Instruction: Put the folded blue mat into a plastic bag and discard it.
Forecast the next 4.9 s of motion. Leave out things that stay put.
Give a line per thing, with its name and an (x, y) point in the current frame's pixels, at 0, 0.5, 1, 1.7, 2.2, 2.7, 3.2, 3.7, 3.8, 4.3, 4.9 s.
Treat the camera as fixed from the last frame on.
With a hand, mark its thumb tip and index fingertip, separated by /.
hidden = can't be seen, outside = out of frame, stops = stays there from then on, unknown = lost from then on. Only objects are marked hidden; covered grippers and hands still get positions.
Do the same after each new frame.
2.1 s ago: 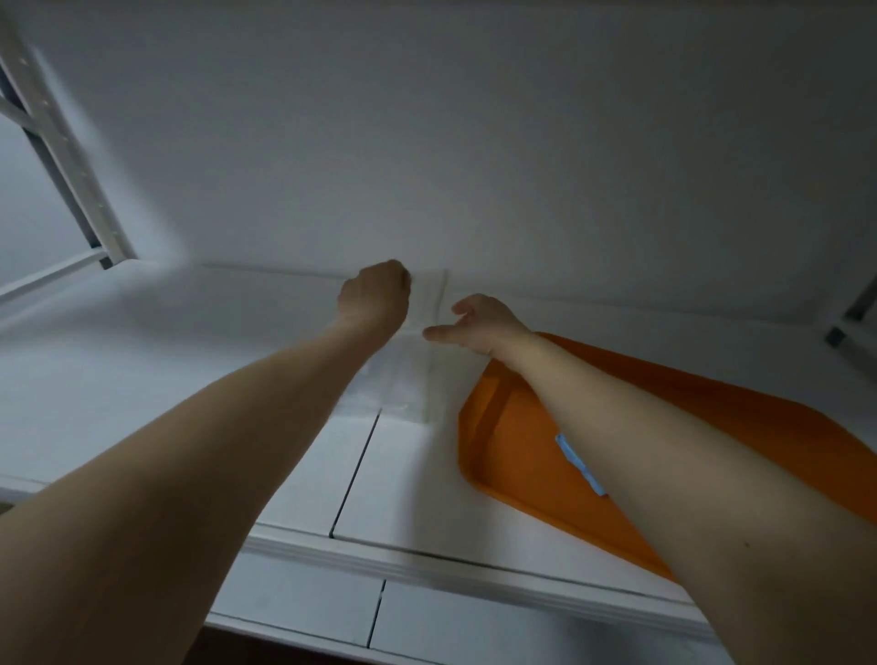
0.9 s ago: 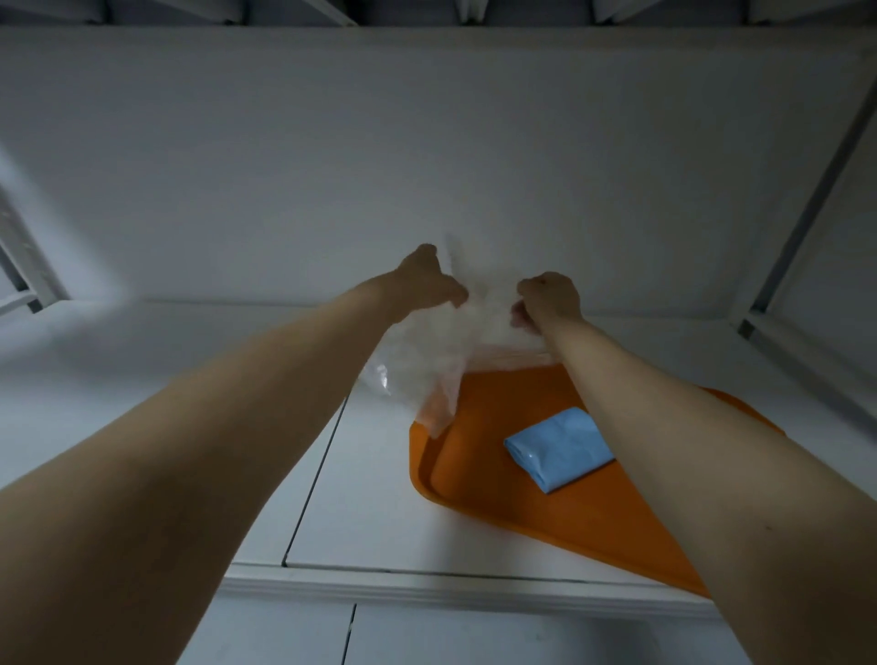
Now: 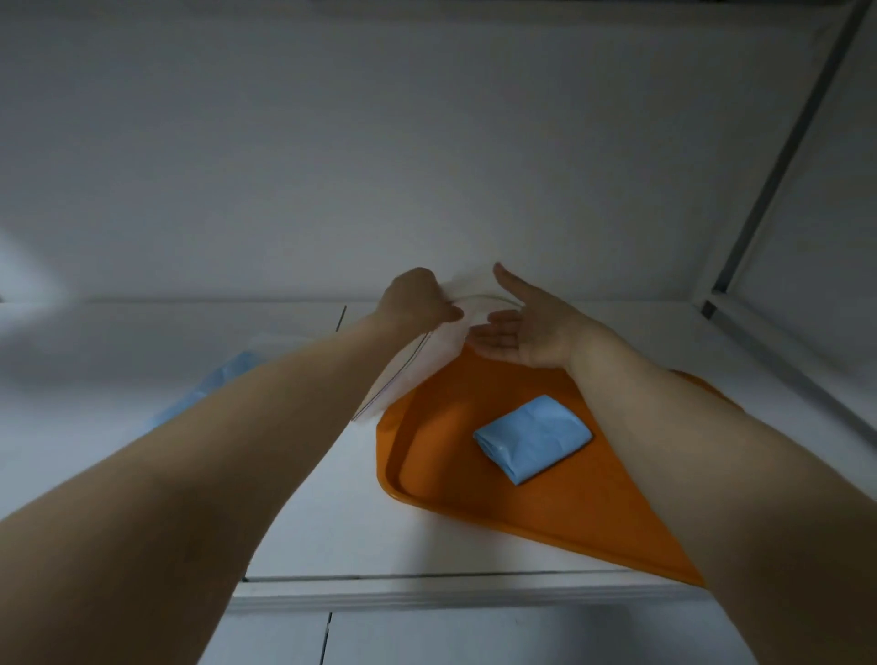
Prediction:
clear plastic zip bag: (432, 343) (430, 364) (450, 365) (495, 377) (497, 342) (525, 392) (538, 420) (537, 414) (539, 411) (537, 412) (534, 404)
folded blue mat: (533, 439) (533, 439) (533, 439) (533, 439) (533, 439) (592, 447) (657, 398) (646, 392) (633, 410) (620, 395) (557, 402)
left hand: (459, 313)/(432, 315) (381, 272)/(375, 230) (484, 337)/(471, 343) (522, 334)/(504, 340) (510, 299)/(497, 301) (580, 358)/(550, 355) (598, 406)/(610, 396) (586, 389)/(603, 389) (593, 373)/(604, 381) (615, 351)/(596, 380) (616, 370)/(600, 376)
right hand: (487, 269)/(480, 319) (504, 328)/(506, 326) (512, 310)/(516, 326) (554, 334)/(562, 340) (552, 420)/(540, 388) (592, 444)/(589, 430) (663, 389)/(668, 385) (656, 385)/(666, 384) (639, 398)/(648, 399) (628, 384)/(619, 386) (583, 403)/(573, 381)

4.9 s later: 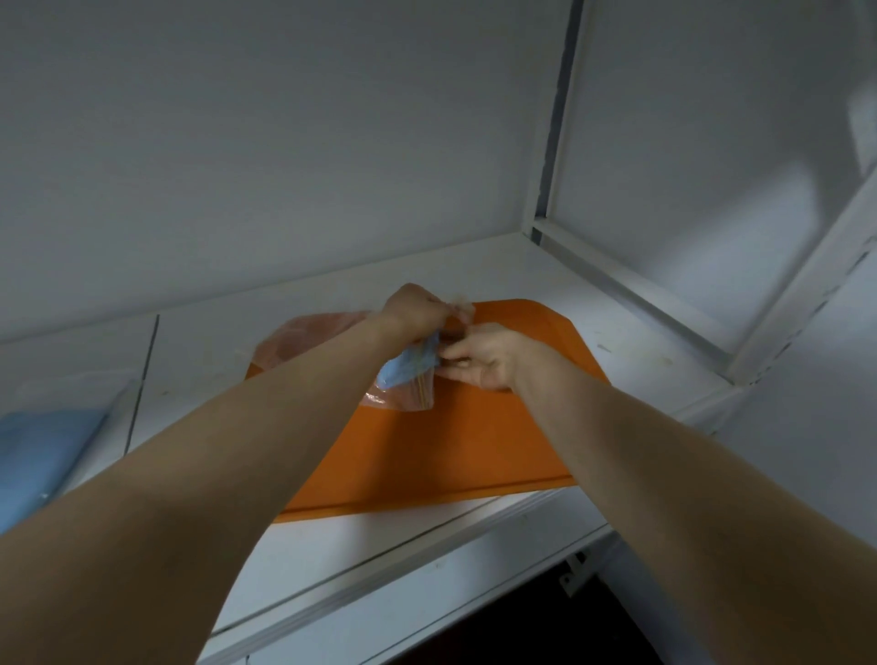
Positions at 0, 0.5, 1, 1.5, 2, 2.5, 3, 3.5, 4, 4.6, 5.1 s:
clear plastic zip bag: (391, 370) (349, 349) (330, 344) (428, 340) (426, 353) (400, 352) (401, 337) (409, 344) (420, 343) (413, 330) (425, 341)
folded blue mat: (410, 363) (418, 347) (412, 330) (439, 340) (431, 345) (398, 354) (400, 342) (409, 349) (421, 348) (399, 339) (431, 349)
left hand: (458, 316)/(443, 326) (428, 358)/(414, 338) (392, 340)/(391, 336) (396, 339)/(407, 317) (395, 384)/(422, 376) (392, 437)/(388, 414) (406, 386)/(381, 396) (386, 377)/(384, 385) (402, 380)/(378, 374) (441, 357)/(441, 352) (422, 383)/(421, 374)
right hand: (436, 355)/(424, 336) (470, 332)/(460, 324) (449, 314)/(442, 297) (501, 331)/(493, 337) (515, 318)/(501, 322) (447, 397)/(436, 390) (404, 397)/(408, 386) (429, 372)/(430, 370) (461, 366)/(465, 368) (474, 364)/(478, 363) (506, 370)/(494, 366)

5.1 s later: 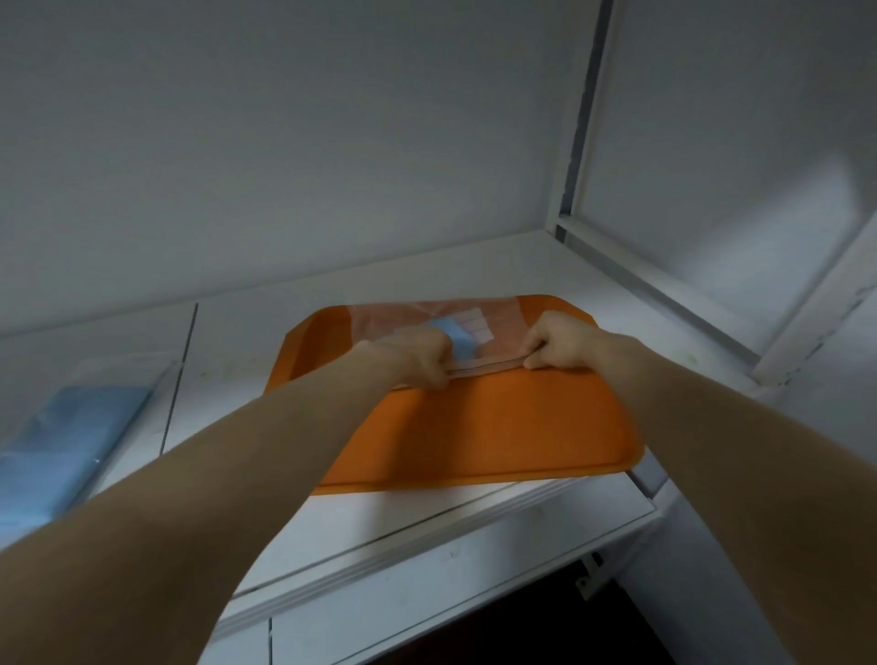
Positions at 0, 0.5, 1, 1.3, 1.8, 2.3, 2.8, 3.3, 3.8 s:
clear plastic zip bag: (445, 332) (450, 337) (442, 330) (439, 351) (429, 341) (527, 305) (656, 334) (729, 374) (843, 485)
folded blue mat: (451, 339) (451, 349) (441, 350) (428, 349) (427, 336) (530, 282) (663, 300) (726, 353) (805, 467)
left hand: (442, 372)/(441, 364) (437, 355)/(429, 340) (446, 348)/(426, 349) (416, 317)/(418, 299) (437, 369)/(428, 324) (510, 283)/(496, 284) (636, 296)/(636, 300) (757, 346)/(733, 335) outside
right hand: (525, 362)/(513, 359) (513, 344)/(503, 335) (457, 345)/(442, 333) (462, 315)/(450, 306) (456, 352)/(465, 348) (579, 304)/(577, 247) (738, 308)/(758, 307) (838, 352)/(833, 351) outside

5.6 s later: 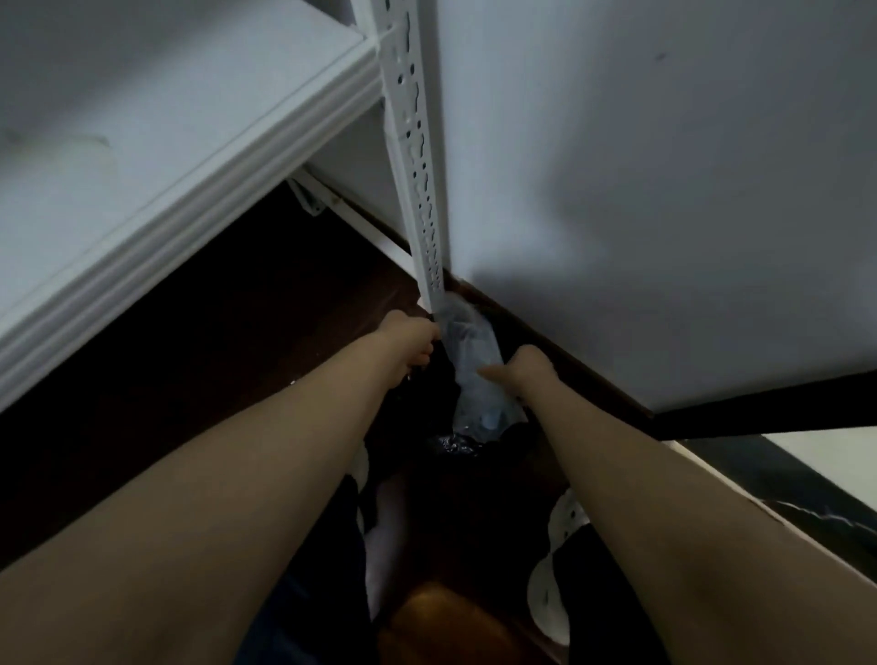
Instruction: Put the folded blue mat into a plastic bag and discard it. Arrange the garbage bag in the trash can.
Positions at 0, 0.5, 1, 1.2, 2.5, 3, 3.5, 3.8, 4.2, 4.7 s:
black drawstring garbage bag: (436, 404) (436, 404) (451, 342) (453, 339) (431, 320) (450, 363) (445, 376) (445, 379) (448, 398) (455, 384)

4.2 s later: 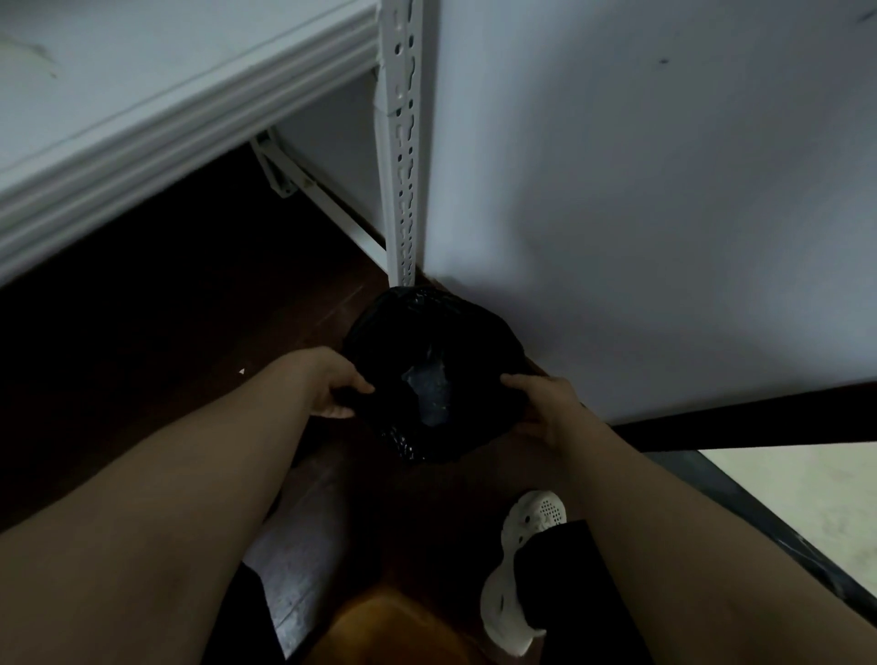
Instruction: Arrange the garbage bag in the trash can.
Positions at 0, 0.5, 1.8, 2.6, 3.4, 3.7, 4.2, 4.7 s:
left hand: (367, 395)/(368, 388) (345, 359)/(310, 353) (423, 366)/(424, 361) (436, 376)/(439, 355) (472, 348)/(463, 351) (405, 324)/(412, 324) (407, 328)/(394, 308) (436, 332)/(439, 321)
right hand: (496, 382)/(515, 385) (514, 383)/(528, 393) (446, 399)/(450, 377) (461, 351)/(462, 357) (486, 300)/(478, 320) (444, 332)/(475, 325) (463, 370)/(473, 362) (469, 366)/(475, 324)

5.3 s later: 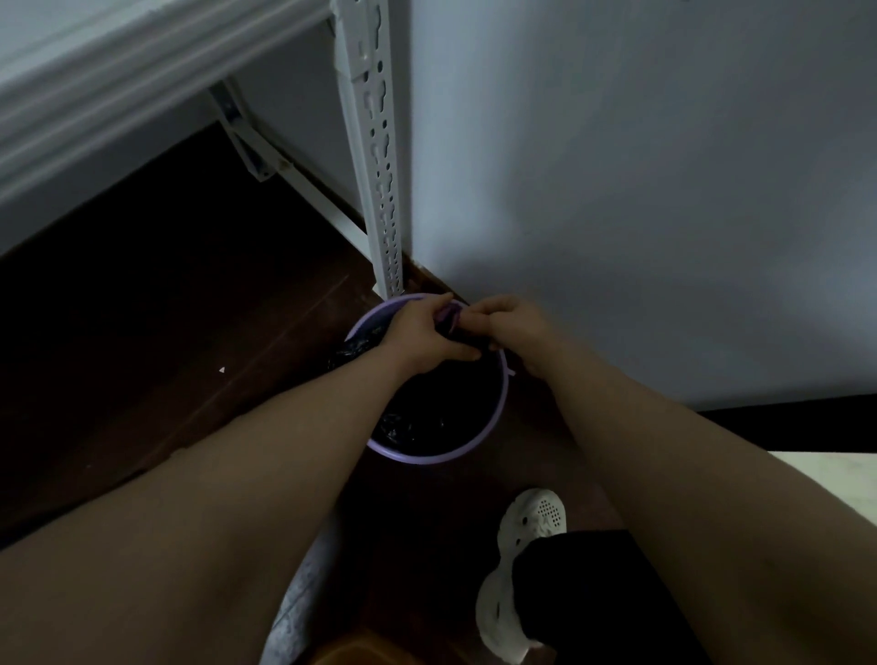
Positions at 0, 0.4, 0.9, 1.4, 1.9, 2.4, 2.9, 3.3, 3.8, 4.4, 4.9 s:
black drawstring garbage bag: (436, 391) (442, 392) (447, 390) (422, 385) (417, 390) (416, 395) (425, 389) (443, 401) (439, 400) (425, 391) (421, 394)
left hand: (473, 357)/(452, 297) (421, 366)/(431, 342) (483, 309)/(478, 312) (423, 255)/(419, 294) (406, 314)/(397, 315) (426, 315)/(421, 312) (425, 351)/(432, 300) (490, 354)/(489, 329) (471, 354)/(469, 358) (407, 358)/(397, 339) (452, 313)/(434, 325)
right hand: (460, 319)/(461, 319) (532, 268)/(531, 267) (502, 245)/(498, 245) (447, 320)/(437, 314) (445, 344)/(437, 320) (428, 348)/(438, 344) (482, 322)/(474, 318) (486, 308)/(482, 314) (470, 308)/(471, 317) (484, 301)/(472, 318) (457, 343)/(447, 357)

